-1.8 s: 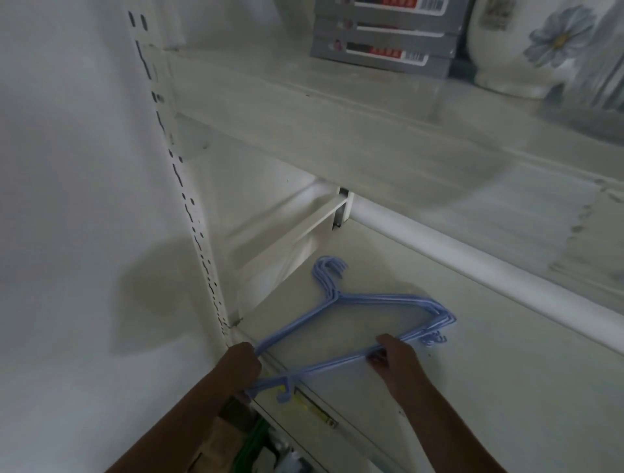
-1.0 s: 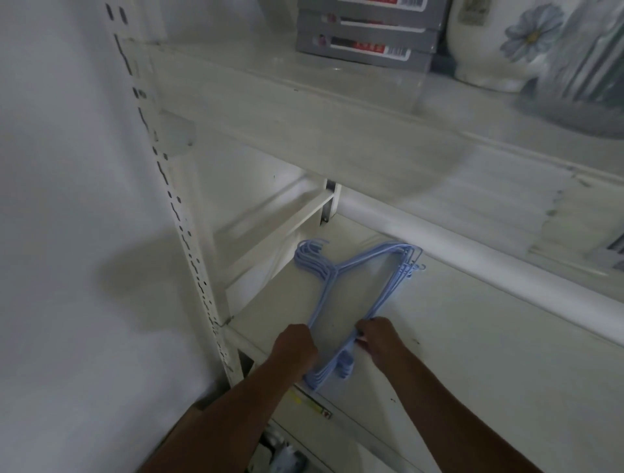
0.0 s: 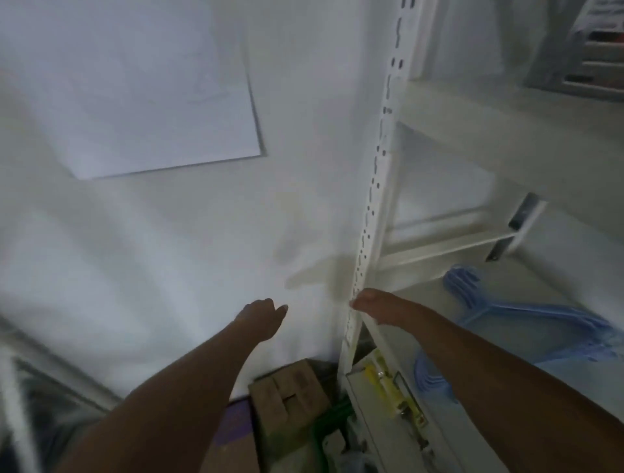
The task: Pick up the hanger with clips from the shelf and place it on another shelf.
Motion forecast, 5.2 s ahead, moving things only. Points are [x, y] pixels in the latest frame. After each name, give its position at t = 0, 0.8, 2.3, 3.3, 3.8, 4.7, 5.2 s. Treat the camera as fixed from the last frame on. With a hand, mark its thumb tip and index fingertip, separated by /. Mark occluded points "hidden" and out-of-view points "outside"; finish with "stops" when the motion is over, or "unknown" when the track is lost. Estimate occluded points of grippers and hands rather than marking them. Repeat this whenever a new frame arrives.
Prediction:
left hand: [283, 303]/[267, 311] outside unknown
right hand: [348, 300]/[358, 299] outside unknown

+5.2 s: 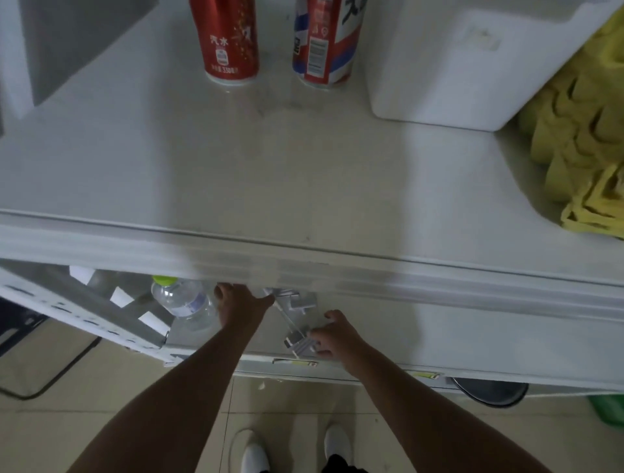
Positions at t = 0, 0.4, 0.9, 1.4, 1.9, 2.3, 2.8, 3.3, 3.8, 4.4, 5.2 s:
bunch of metal clip hangers: [293, 317] [292, 317] [288, 314] [287, 317] [300, 315] [338, 318] [432, 330] [618, 404] outside outside outside
left hand: [276, 296]/[237, 290] [281, 305]/[262, 302] [283, 306]/[269, 312] [290, 314]/[283, 310] [303, 313]/[293, 313] [343, 311]/[328, 305] [455, 327]/[430, 314] outside outside outside outside
right hand: [306, 338]/[319, 320] [299, 347]/[313, 325] [310, 320]/[320, 331] [291, 316]/[294, 329] [310, 314]/[302, 320] [349, 313]/[338, 317] [460, 332]/[441, 348] outside outside outside outside

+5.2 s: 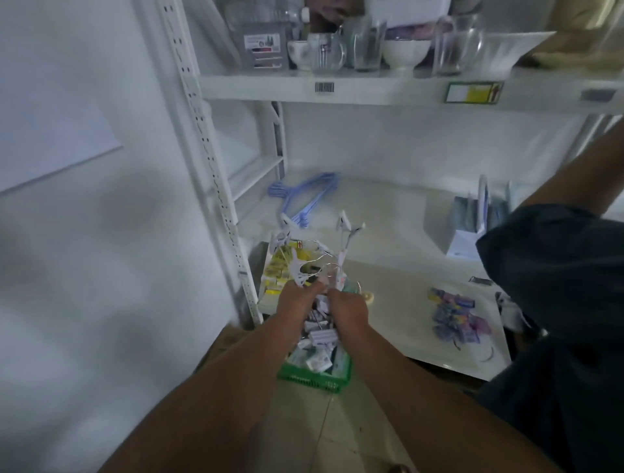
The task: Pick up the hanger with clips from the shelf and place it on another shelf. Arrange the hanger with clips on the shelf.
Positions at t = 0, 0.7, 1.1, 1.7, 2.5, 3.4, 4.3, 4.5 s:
bunch of metal clip hangers: [320, 280] [346, 208] [362, 205] [366, 211] hidden hidden hidden hidden
left hand: [327, 279]/[318, 285] [349, 205]/[342, 215] [351, 209]/[357, 219] [358, 211]/[353, 218] [345, 221]/[349, 219] [340, 220]/[344, 220] [344, 211]/[344, 218] [346, 208]/[344, 212]
right hand: [331, 291]/[325, 303] [354, 215]/[348, 224] [366, 213]/[358, 219] [375, 220]/[373, 227] [361, 223]/[362, 220] [354, 222]/[354, 224] [363, 187]/[360, 185] [366, 188]/[363, 187]

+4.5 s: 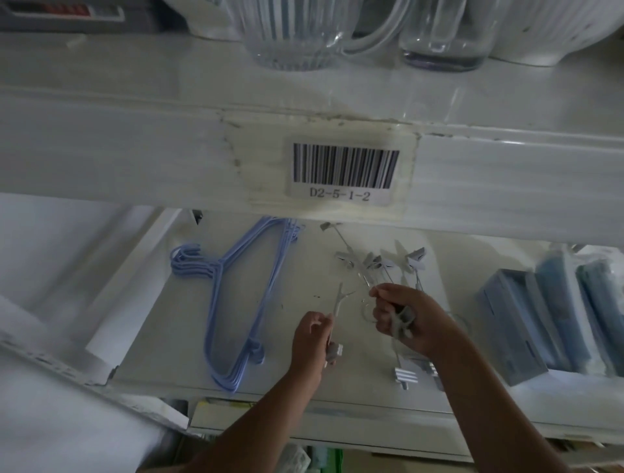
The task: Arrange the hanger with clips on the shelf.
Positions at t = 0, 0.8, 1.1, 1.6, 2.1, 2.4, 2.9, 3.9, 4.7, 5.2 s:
metal hanger with clips: [337, 306] [338, 302] [330, 296] [318, 298] [318, 303] stops
metal hanger with clips: [363, 271] [386, 260] [407, 266] [351, 294] [352, 303] [345, 303] [341, 307] stops
metal hanger with clips: [387, 315] [387, 315] [387, 315] [387, 315] [387, 315] [387, 315] [387, 315] [372, 311] [364, 308] [372, 306]
left hand: [333, 317]/[331, 328] [353, 345]/[339, 328] [328, 333]/[334, 337] [306, 352]/[317, 344] [311, 369]/[319, 362] [335, 364]/[329, 349] [336, 366]/[330, 355] [325, 366]/[330, 356] stops
right hand: [377, 296]/[372, 297] [380, 265]/[377, 261] [397, 276]/[388, 268] [346, 312]/[338, 310] [352, 334]/[346, 328] [348, 333]/[343, 329] [399, 322]/[402, 313] [378, 375]/[401, 379] [367, 374]/[369, 359] [370, 378]/[369, 356]

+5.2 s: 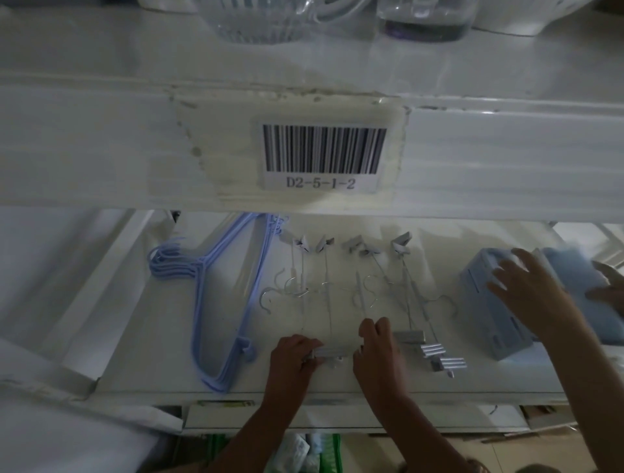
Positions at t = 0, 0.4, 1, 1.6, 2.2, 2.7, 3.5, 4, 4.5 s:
metal hanger with clips: [407, 291] [407, 291] [410, 290] [432, 281] [426, 283] [423, 254] [432, 284] [436, 289] [433, 280]
metal hanger with clips: [395, 295] [395, 295] [395, 295] hidden hidden hidden [428, 275] [433, 266] [433, 266]
right hand: [363, 366]/[361, 344] [351, 363]/[362, 334] [412, 337]/[423, 332] [441, 325]/[445, 323] [434, 315]/[428, 315] [428, 292]/[424, 284] [418, 323]/[409, 317] [465, 328]/[465, 330] [452, 315]/[458, 325]

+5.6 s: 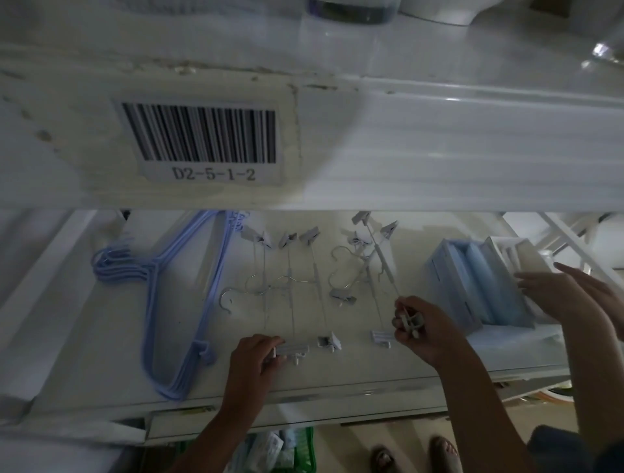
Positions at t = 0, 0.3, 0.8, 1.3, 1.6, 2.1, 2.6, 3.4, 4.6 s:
metal hanger with clips: [384, 265] [355, 262] [370, 268] [348, 287] [370, 288] [370, 277] [371, 274] [356, 278] [339, 283]
right hand: [397, 302]/[397, 307] [354, 301]/[350, 311] [364, 303]/[364, 310] [362, 322]/[361, 333] [386, 322]/[383, 331] [377, 309]/[373, 313] [382, 300]/[376, 304] [361, 326]/[363, 327] [352, 309]/[362, 307]

